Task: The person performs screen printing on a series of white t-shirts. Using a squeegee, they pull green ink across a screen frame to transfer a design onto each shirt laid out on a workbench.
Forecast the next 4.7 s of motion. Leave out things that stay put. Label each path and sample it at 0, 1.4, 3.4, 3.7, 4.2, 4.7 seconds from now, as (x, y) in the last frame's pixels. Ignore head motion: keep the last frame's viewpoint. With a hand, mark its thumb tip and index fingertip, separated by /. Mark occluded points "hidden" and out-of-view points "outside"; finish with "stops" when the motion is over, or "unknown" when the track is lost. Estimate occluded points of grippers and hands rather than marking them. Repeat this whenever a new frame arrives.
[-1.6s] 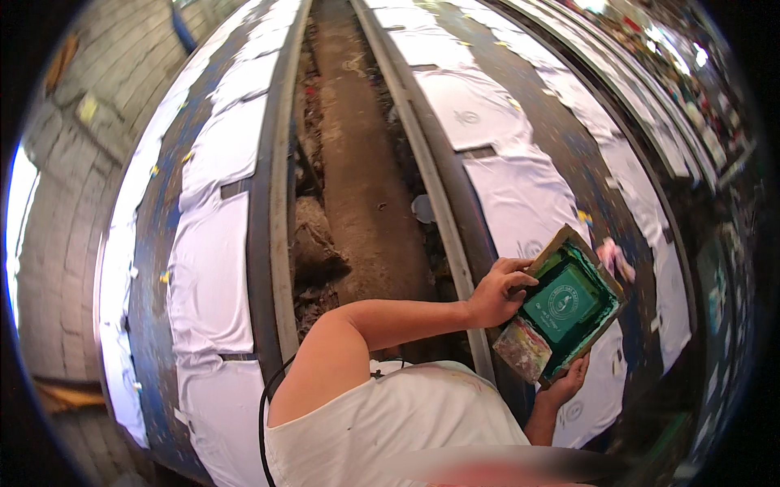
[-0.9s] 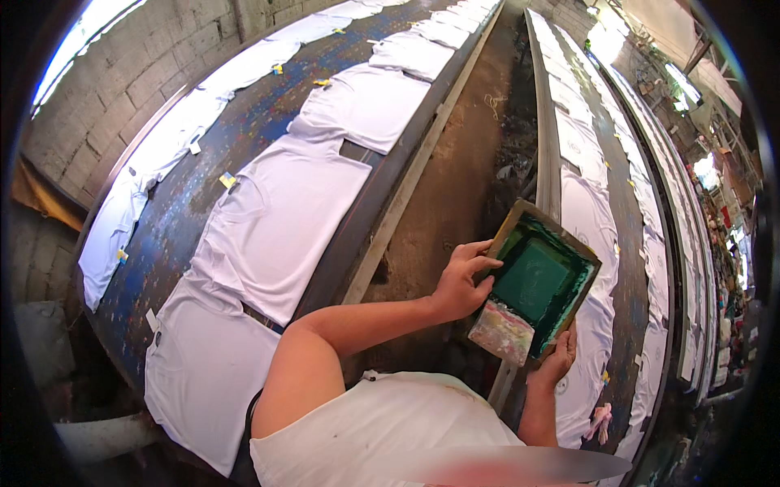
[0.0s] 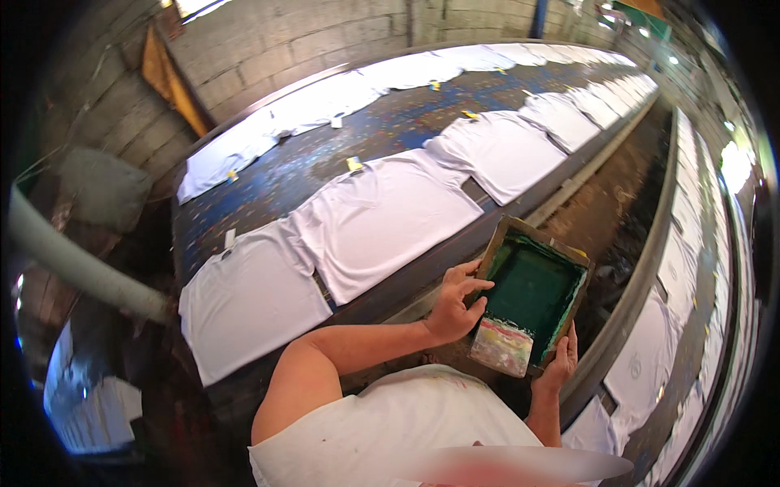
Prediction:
wooden screen printing frame with green ink: (530, 292) (317, 301) (279, 304) stops
paint-stained wooden squeegee: (501, 348) (321, 353) (283, 339) (283, 334) (272, 329) (278, 332)
left hand: (483, 299)/(490, 284) (285, 333)/(277, 321) (259, 339)/(255, 333) (258, 334)/(254, 330) (257, 331)/(255, 329) (258, 328)/(254, 323)
right hand: (566, 334)/(567, 317) (384, 297)/(383, 284) (327, 302)/(323, 285) (326, 298)/(322, 281) (297, 293)/(289, 284) (301, 347)/(283, 335)

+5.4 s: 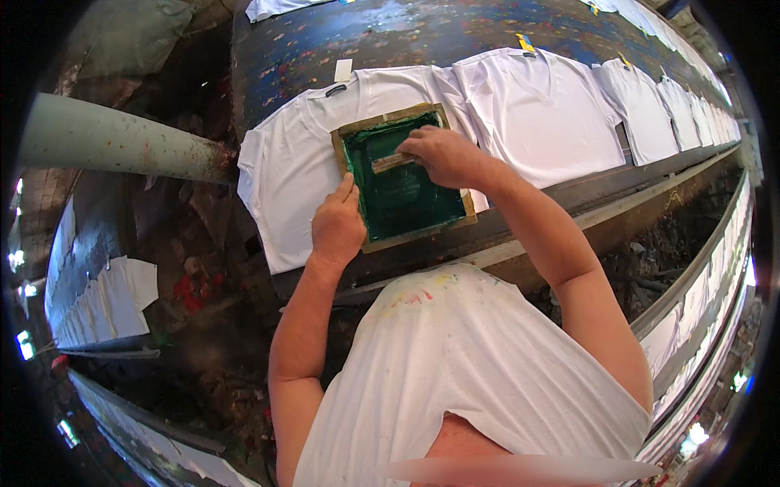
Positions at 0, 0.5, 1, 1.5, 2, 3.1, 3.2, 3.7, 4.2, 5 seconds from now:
wooden screen printing frame with green ink: (403, 177) (398, 178) (403, 176) (398, 176) (398, 177) (398, 175) (397, 172) (500, 154) (584, 154) (569, 138)
paint-stained wooden squeegee: (400, 158) (399, 180) (396, 154) (412, 223) (384, 141) (420, 232) (420, 235) (523, 214) (601, 197) (591, 181)
left hand: (352, 206)/(355, 185) (354, 211)/(357, 189) (352, 206)/(355, 187) (349, 207)/(351, 189) (349, 206)/(347, 189) (357, 211)/(361, 193) (355, 214)/(361, 196) (457, 186)/(455, 174) (563, 173)/(567, 161) (549, 162)/(550, 153)
right hand: (420, 159)/(403, 152) (429, 187)/(398, 178) (423, 157)/(395, 151) (429, 227)/(406, 220) (411, 144)/(384, 137) (462, 199)/(469, 163) (464, 191)/(469, 160) (550, 176)/(548, 150) (617, 172)/(612, 158) (605, 157)/(603, 140)

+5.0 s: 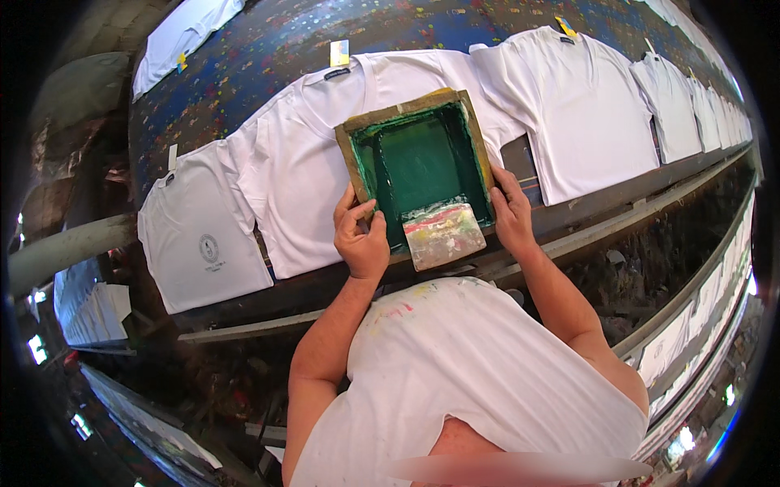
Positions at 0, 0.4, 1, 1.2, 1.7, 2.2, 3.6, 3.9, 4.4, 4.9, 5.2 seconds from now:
paint-stained wooden squeegee: (444, 235) (448, 235) (448, 235) (442, 235) (430, 212) (424, 165) (410, 139) (430, 222) (400, 131) (427, 216) (432, 236)
left hand: (378, 213)/(374, 203) (373, 214)/(369, 204) (369, 211)/(365, 204) (371, 209)/(367, 202) (362, 205)/(364, 180) (368, 197)/(371, 176) (362, 193)/(365, 180) (360, 194)/(363, 180) (359, 197)/(360, 182) (360, 197)/(365, 185) (361, 195)/(366, 184)
right hand: (492, 190)/(490, 165) (544, 233)/(526, 198) (423, 347)/(382, 337) (451, 270)/(432, 251) (464, 218)/(441, 206) (452, 164)/(436, 158) (435, 142)/(409, 133) (457, 220)/(429, 215) (430, 130)/(405, 122) (461, 219)/(426, 207) (455, 242)/(434, 230)

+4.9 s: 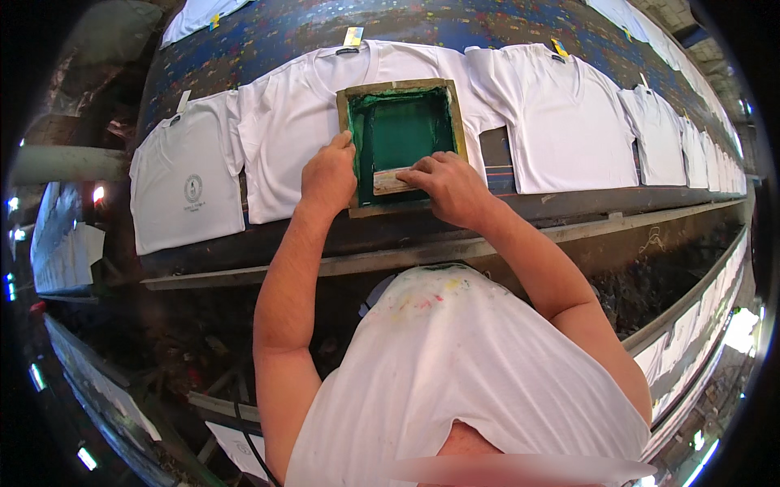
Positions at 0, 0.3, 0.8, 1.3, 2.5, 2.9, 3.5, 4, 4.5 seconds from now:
wooden screen printing frame with green ink: (402, 145) (404, 147) (409, 143) (412, 143) (398, 140) (460, 131) (583, 169) (575, 147) (571, 147)
paint-stained wooden squeegee: (402, 180) (405, 199) (403, 202) (403, 202) (412, 207) (489, 205) (609, 214) (604, 192) (599, 190)
left hand: (345, 159)/(351, 150) (345, 157)/(352, 149) (345, 158)/(355, 146) (353, 155)/(357, 151) (349, 176)/(357, 166) (407, 165)/(412, 155) (573, 183)/(579, 174) (565, 165)/(569, 158) (559, 163)/(563, 158)
right hand: (434, 193)/(403, 174) (426, 213)/(407, 196) (452, 199)/(434, 186) (404, 262)/(387, 252) (472, 167)/(470, 150) (524, 166)/(518, 147) (625, 193)/(621, 181) (617, 173)/(616, 161) (617, 175)/(616, 158)

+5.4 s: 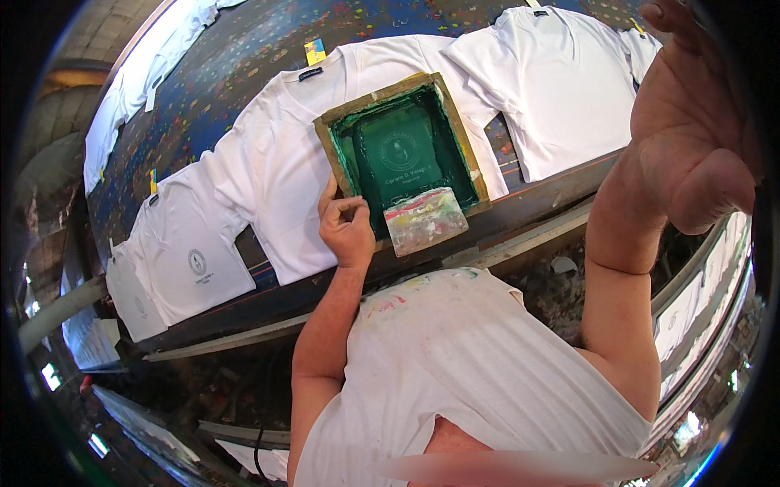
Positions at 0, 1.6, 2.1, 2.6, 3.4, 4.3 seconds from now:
paint-stained wooden squeegee: (425, 220) (425, 220) (425, 220) (425, 220) (416, 211) (382, 135)

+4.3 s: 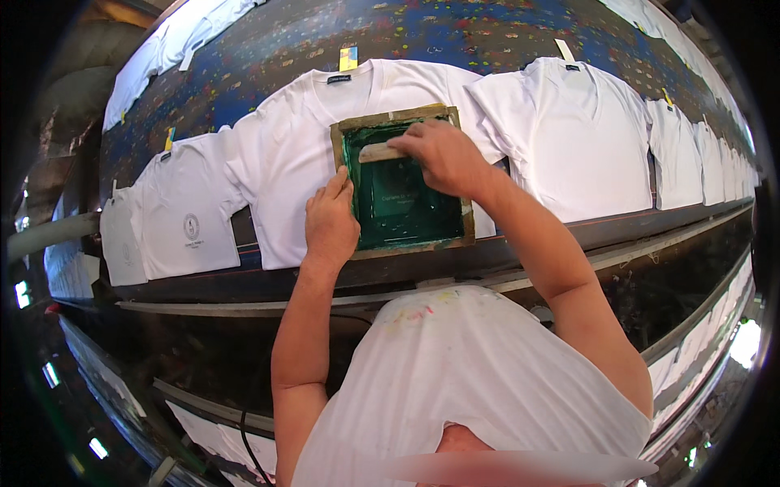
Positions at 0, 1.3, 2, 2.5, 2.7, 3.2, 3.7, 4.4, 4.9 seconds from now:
wooden screen printing frame with green ink: (402, 183) (406, 174) (404, 172) (401, 172) (401, 169) (520, 165) (605, 189) (595, 163) (594, 165)
paint-stained wooden squeegee: (390, 150) (404, 197) (402, 223) (409, 239) (409, 241) (528, 237) (619, 239) (611, 215) (609, 215)
left hand: (344, 204)/(349, 184) (352, 193)/(353, 174) (353, 194)/(350, 170) (355, 200)/(360, 180) (351, 206)/(358, 191) (463, 189)/(464, 174) (587, 206)/(594, 193) (573, 186)/(576, 176) (571, 184)/(574, 176)
right hand: (423, 158)/(399, 144) (439, 194)/(412, 187) (435, 237)/(404, 221) (460, 208)/(474, 173) (459, 197)/(471, 165) (569, 191)/(571, 164) (644, 209)/(641, 195) (629, 193)/(634, 172) (632, 190)/(633, 173)

